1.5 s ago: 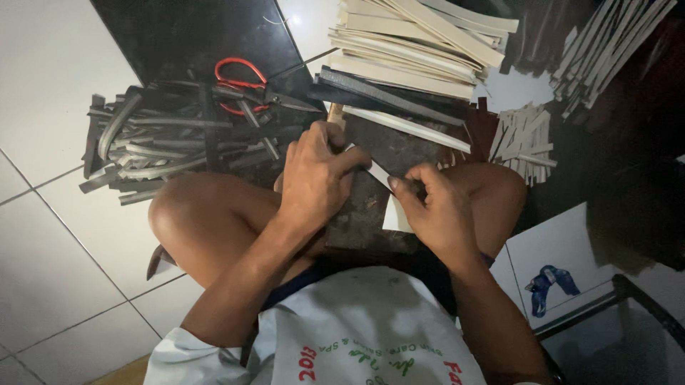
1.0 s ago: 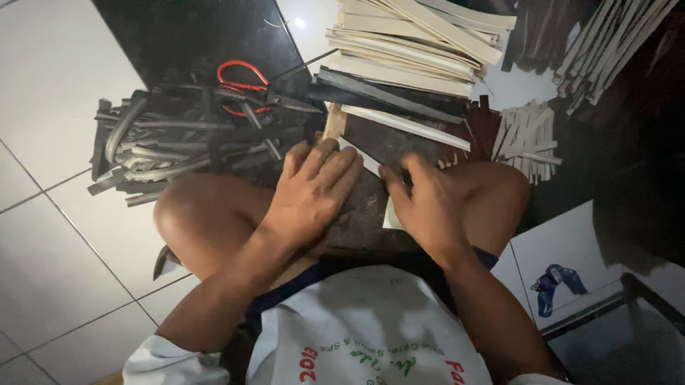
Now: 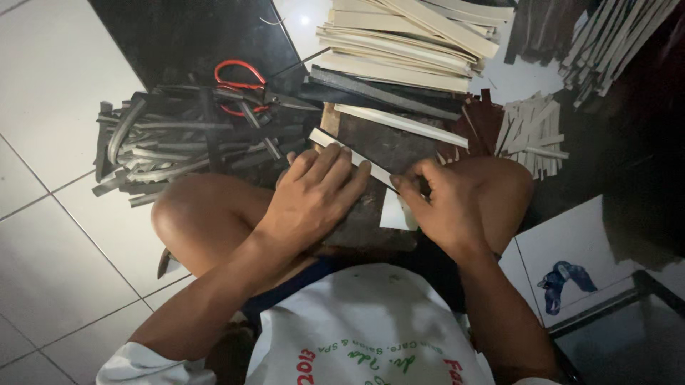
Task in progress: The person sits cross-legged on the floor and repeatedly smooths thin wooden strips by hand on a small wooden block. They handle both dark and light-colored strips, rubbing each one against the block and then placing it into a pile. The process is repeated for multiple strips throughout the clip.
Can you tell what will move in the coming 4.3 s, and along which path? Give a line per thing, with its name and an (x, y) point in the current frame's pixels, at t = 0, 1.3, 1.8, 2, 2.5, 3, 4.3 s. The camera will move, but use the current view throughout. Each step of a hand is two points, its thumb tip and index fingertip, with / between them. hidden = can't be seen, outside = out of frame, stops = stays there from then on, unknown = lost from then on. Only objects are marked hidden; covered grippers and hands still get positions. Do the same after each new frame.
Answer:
light strip with dark backing: (369, 168) (348, 159) (347, 158) (351, 161) (347, 162) (350, 155) (438, 152)
left hand: (347, 187)/(364, 161) (355, 196)/(369, 167) (372, 208)/(386, 176) (372, 210)/(392, 183) (376, 211)/(392, 182) (371, 212)/(379, 187) (397, 99)/(401, 113)
right hand: (394, 182)/(409, 180) (397, 186)/(408, 181) (405, 192)/(417, 188) (426, 192)/(431, 179) (401, 215)/(406, 192) (397, 195)/(406, 181) (456, 227)/(450, 221)

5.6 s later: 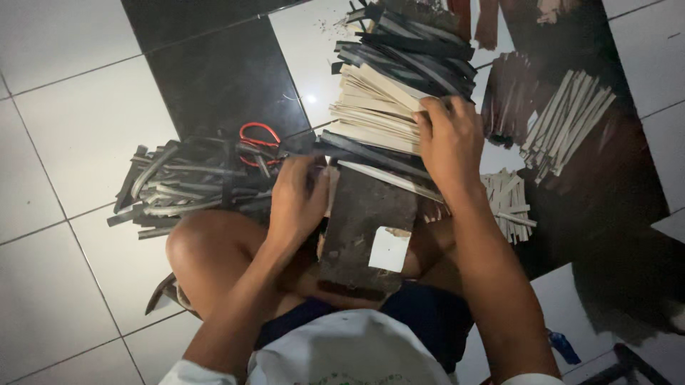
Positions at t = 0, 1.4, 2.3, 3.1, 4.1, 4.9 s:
light strip: hidden (384, 239) (367, 223) (368, 225) (357, 215) (369, 227)
dark strip: (377, 155) (359, 215) hidden (367, 230) (359, 213) (369, 225)
left hand: (327, 172)/(318, 158) (348, 208)/(343, 194) (338, 206)/(341, 196) (345, 217)/(355, 209) (337, 234)/(349, 206) (348, 243)/(360, 219)
right hand: (418, 117)/(425, 103) (395, 251)/(392, 240) (374, 228)/(376, 225) (379, 232)/(387, 231) (362, 219)/(378, 219) (383, 238)/(392, 233)

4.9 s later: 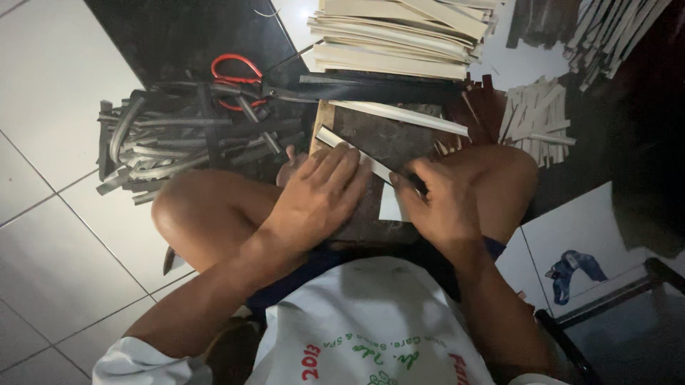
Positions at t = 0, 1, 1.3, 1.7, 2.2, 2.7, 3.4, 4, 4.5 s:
light strip: (377, 168) (373, 168) (372, 167) (370, 166) (368, 165) (365, 163) (369, 147) (396, 191) (552, 25)
dark strip: (378, 164) (375, 165) (375, 165) (372, 162) (370, 161) (367, 159) (373, 144) (401, 190) (559, 26)
left hand: (354, 189)/(366, 160) (372, 205)/(390, 174) (383, 208)/(399, 179) (389, 216)/(408, 186) (399, 223)/(415, 188) (392, 218)/(413, 189) (411, 211)/(406, 212) (374, 136)/(371, 144) (379, 122)/(383, 104)
right hand: (395, 179)/(405, 172) (417, 193)/(419, 189) (420, 196)/(424, 188) (425, 201)/(425, 191) (423, 198)/(418, 194) (420, 192)/(412, 199) (428, 211)/(416, 207) (419, 252)/(413, 254) (541, 141)/(538, 133)

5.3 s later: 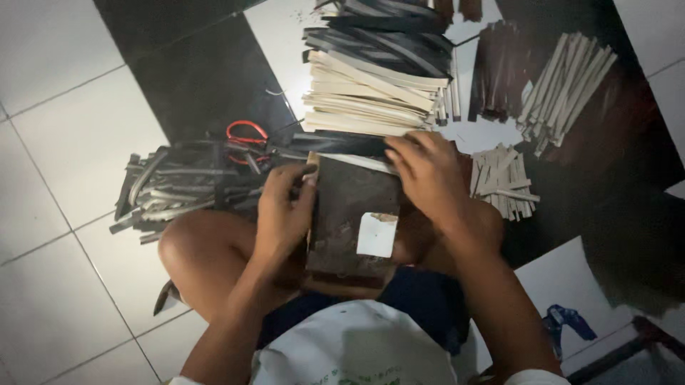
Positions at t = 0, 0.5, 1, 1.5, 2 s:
light strip: (369, 163) (365, 162) (366, 163) (378, 184) (361, 214)
dark strip: (356, 143) (352, 177) (348, 210) (350, 217) (318, 198)
left hand: (309, 181)/(311, 167) (306, 185)/(293, 163) (337, 197)/(329, 177) (324, 202)/(315, 185) (323, 202)/(315, 181)
right hand: (388, 153)/(389, 139) (389, 161)/(381, 151) (375, 179)/(359, 155) (388, 188)/(385, 175) (370, 217)/(367, 211)

